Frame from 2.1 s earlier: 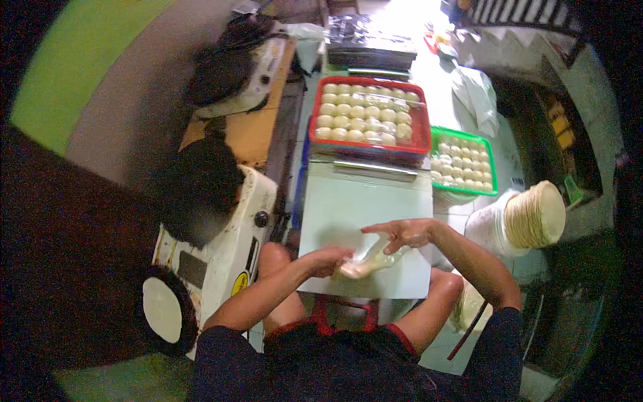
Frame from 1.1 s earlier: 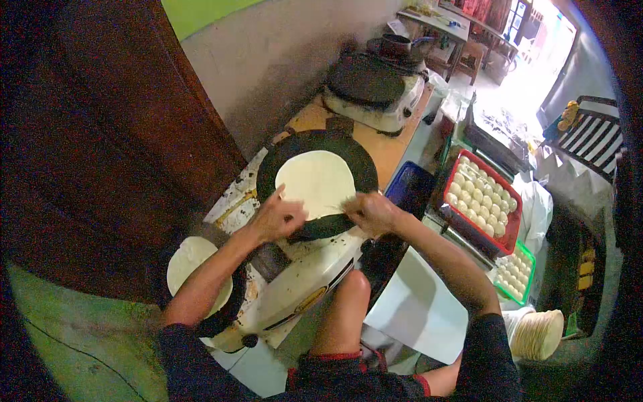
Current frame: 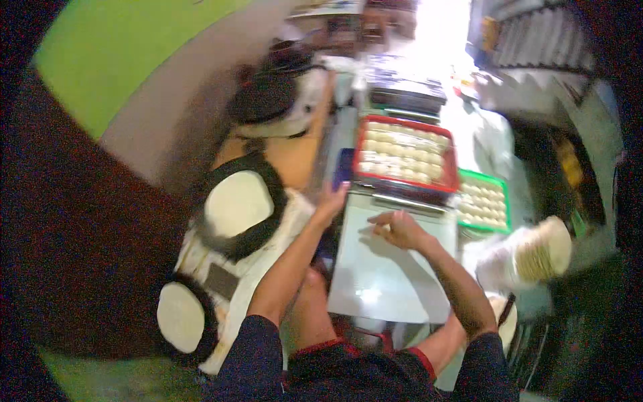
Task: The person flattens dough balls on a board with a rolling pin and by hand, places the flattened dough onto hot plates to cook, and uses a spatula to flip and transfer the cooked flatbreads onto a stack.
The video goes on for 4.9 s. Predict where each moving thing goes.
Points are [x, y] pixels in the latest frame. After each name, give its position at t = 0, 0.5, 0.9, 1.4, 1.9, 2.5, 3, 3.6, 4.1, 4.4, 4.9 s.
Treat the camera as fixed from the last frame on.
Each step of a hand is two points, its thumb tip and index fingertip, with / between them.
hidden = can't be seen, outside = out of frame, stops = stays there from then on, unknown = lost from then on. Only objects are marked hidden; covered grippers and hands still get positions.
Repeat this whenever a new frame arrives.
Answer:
piece of pale dough: hidden [435, 172] [434, 169] [388, 273] [395, 261] stops
steel rolling pin: [407, 204] [407, 204] [407, 204] [407, 204] [407, 204] [407, 204] [389, 273] [397, 249] [401, 262] [406, 257] [397, 257]
clear plastic sheet: [404, 166] [389, 228] [394, 252] [409, 200] [414, 243] [400, 264] stops
left hand: [345, 183]/[330, 179] [332, 243]/[321, 244] [371, 232]/[364, 219] [393, 198]/[388, 190] [398, 238]/[394, 230] [372, 309]/[374, 304] [369, 318]/[374, 313] stops
right hand: [372, 231]/[371, 225] [437, 171]/[443, 176] [426, 166]/[434, 162] [366, 270]/[382, 243] [380, 259]/[396, 233] [450, 229]/[451, 212] [382, 275]/[379, 259] [387, 251]/[395, 232] [392, 262]/[396, 243] [399, 250]/[399, 247] [386, 264]/[383, 243]

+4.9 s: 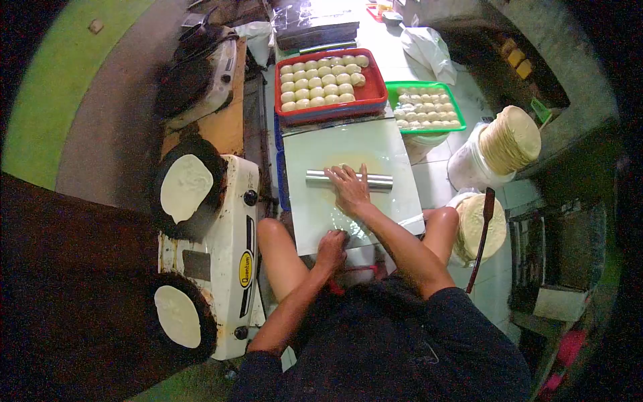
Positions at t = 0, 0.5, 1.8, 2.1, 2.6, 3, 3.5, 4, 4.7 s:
thin round flatbread: [177, 316] [177, 316] [177, 316] [177, 316] [167, 333] [160, 334] [161, 311] [161, 314] [161, 319]
steel rolling pin: [349, 180] [353, 171] [340, 131] stops
long dark spatula: [482, 239] [482, 239] [409, 192] [197, 334] [179, 336] [141, 315] [188, 314] [178, 323] [179, 329]
left hand: [342, 252]/[345, 238] [343, 246]/[346, 240] [330, 232]/[315, 210] [291, 270]/[283, 255] [265, 311]/[258, 300] [191, 320]/[190, 315] [168, 291]/[171, 304] [173, 306]/[176, 311] [171, 312]/[177, 320]
right hand: [338, 189]/[326, 170] [354, 188]/[344, 164] [439, 239]/[437, 229] [267, 312]/[246, 309] [194, 325]/[186, 324] [185, 297]/[174, 293] [251, 289]/[234, 287] [239, 298]/[229, 294] [248, 302]/[234, 298]

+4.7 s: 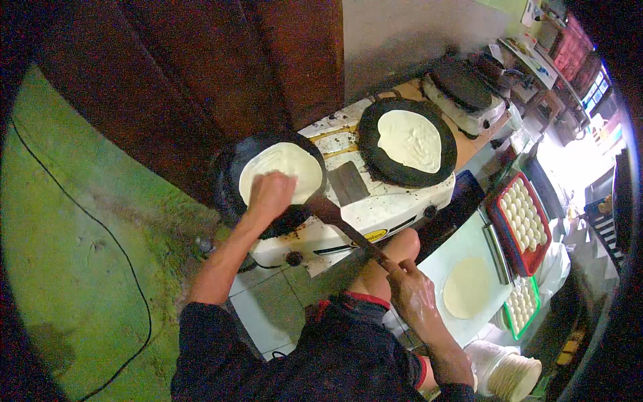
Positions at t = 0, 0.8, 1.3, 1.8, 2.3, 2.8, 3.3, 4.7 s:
thin round flatbread: [281, 173] [495, 285] [475, 401] [456, 398] stops
piece of pale dough: [468, 287] [468, 287] [468, 287] [468, 287] [468, 287] [468, 287] [468, 287] [409, 283]
long dark spatula: [354, 234] [473, 332] outside outside [450, 395] [462, 394] [471, 388] [471, 388]
clear plastic sheet: [462, 281] [462, 281] [462, 281] [462, 281] [462, 281] [462, 291] [538, 248] [521, 226]
left hand: [294, 181]/[282, 188] [458, 235]/[453, 245] [479, 376]/[469, 380] [450, 380]/[452, 372] [470, 388]/[485, 384] [444, 303]/[450, 299] [558, 237]/[564, 231] [404, 256]/[400, 258]
right hand: [393, 279]/[387, 263] [477, 362]/[482, 353] outside outside outside outside [495, 276]/[493, 275] [441, 272]/[426, 240]

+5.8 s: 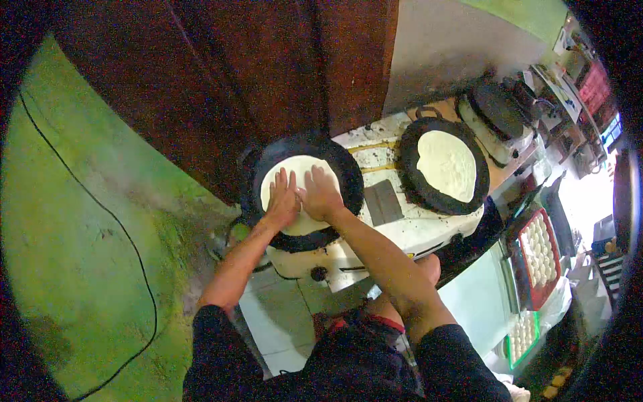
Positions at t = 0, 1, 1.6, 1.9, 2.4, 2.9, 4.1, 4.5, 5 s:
piece of pale dough: hidden hidden [547, 284] [539, 279] [477, 321] [479, 321] [476, 318] [481, 314] [478, 318]
steel rolling pin: [510, 284] [510, 284] [510, 284] [510, 284] [510, 284] hidden [486, 301] [483, 306] [483, 312]
clear plastic sheet: [535, 261] [535, 261] [509, 311] [495, 316] [541, 295] [542, 315] [483, 318] stops
left hand: [296, 194]/[291, 172] [492, 259]/[481, 235] [494, 259]/[485, 237] [483, 297]/[499, 282] [540, 289]/[538, 284] [538, 309]/[538, 303] [438, 338]/[444, 339] stops
right hand: [299, 192]/[308, 170] [494, 305]/[493, 298] [550, 289]/[548, 288] [538, 278]/[540, 278] [479, 318]/[482, 310] [479, 309]/[497, 302] [484, 305]/[498, 294] [486, 303]/[502, 294] [485, 313]/[496, 305]

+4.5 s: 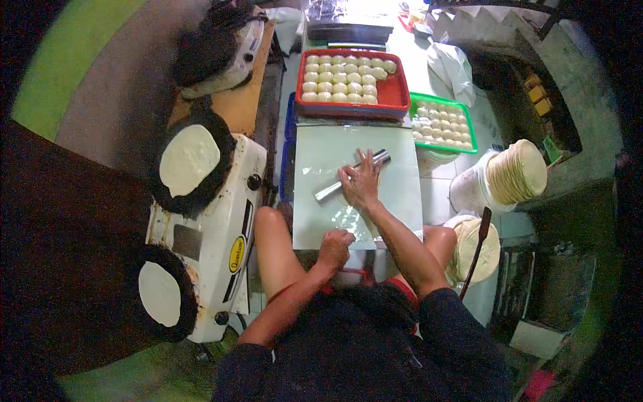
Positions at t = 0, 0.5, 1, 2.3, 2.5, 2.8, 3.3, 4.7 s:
steel rolling pin: [353, 176] [360, 179] [354, 178] [346, 128] stops
long dark spatula: [477, 251] [477, 251] [477, 251] [477, 251] [474, 256] [479, 244] [247, 205] [266, 152]
left hand: [343, 245]/[350, 242] [346, 246]/[350, 243] [345, 251]/[351, 242] [373, 181]/[366, 157] [369, 186]/[364, 161] [343, 195]/[332, 169] [278, 235]/[257, 210] [179, 166]/[196, 145]
right hand: [343, 177]/[343, 155] [350, 186]/[351, 167] [351, 170]/[359, 145] [437, 179]/[450, 162] [467, 275]/[488, 270] [468, 278]/[477, 270] [280, 233]/[263, 220] [306, 158]/[293, 150]

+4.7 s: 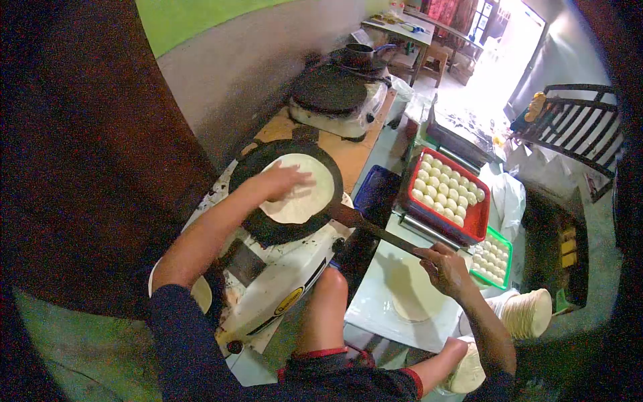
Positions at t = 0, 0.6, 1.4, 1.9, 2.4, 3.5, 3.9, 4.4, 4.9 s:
thin round flatbread: [297, 189] [360, 196] [484, 369] [472, 367] [471, 364] [471, 364] [471, 364] [471, 364] hidden
piece of pale dough: [416, 288] [416, 288] [416, 288] [416, 288] [416, 288] [417, 288] [418, 293] [418, 309] [323, 174]
long dark spatula: [382, 233] [392, 240] [476, 390] [470, 387] [481, 376] [505, 333] [505, 333] [505, 333] hidden
left hand: [285, 191]/[313, 183] [347, 250]/[349, 237] [493, 367]/[478, 375] [459, 377]/[473, 361] [430, 332]/[440, 319] [418, 268]/[420, 254] [412, 274]/[411, 269] [404, 301]/[405, 306] [297, 165]/[291, 162]
right hand: [425, 263]/[418, 250] [405, 268]/[405, 253] outside outside [462, 393]/[472, 392] [423, 255]/[422, 257] [429, 277]/[424, 264] [444, 300]/[426, 283] [352, 174]/[336, 146]

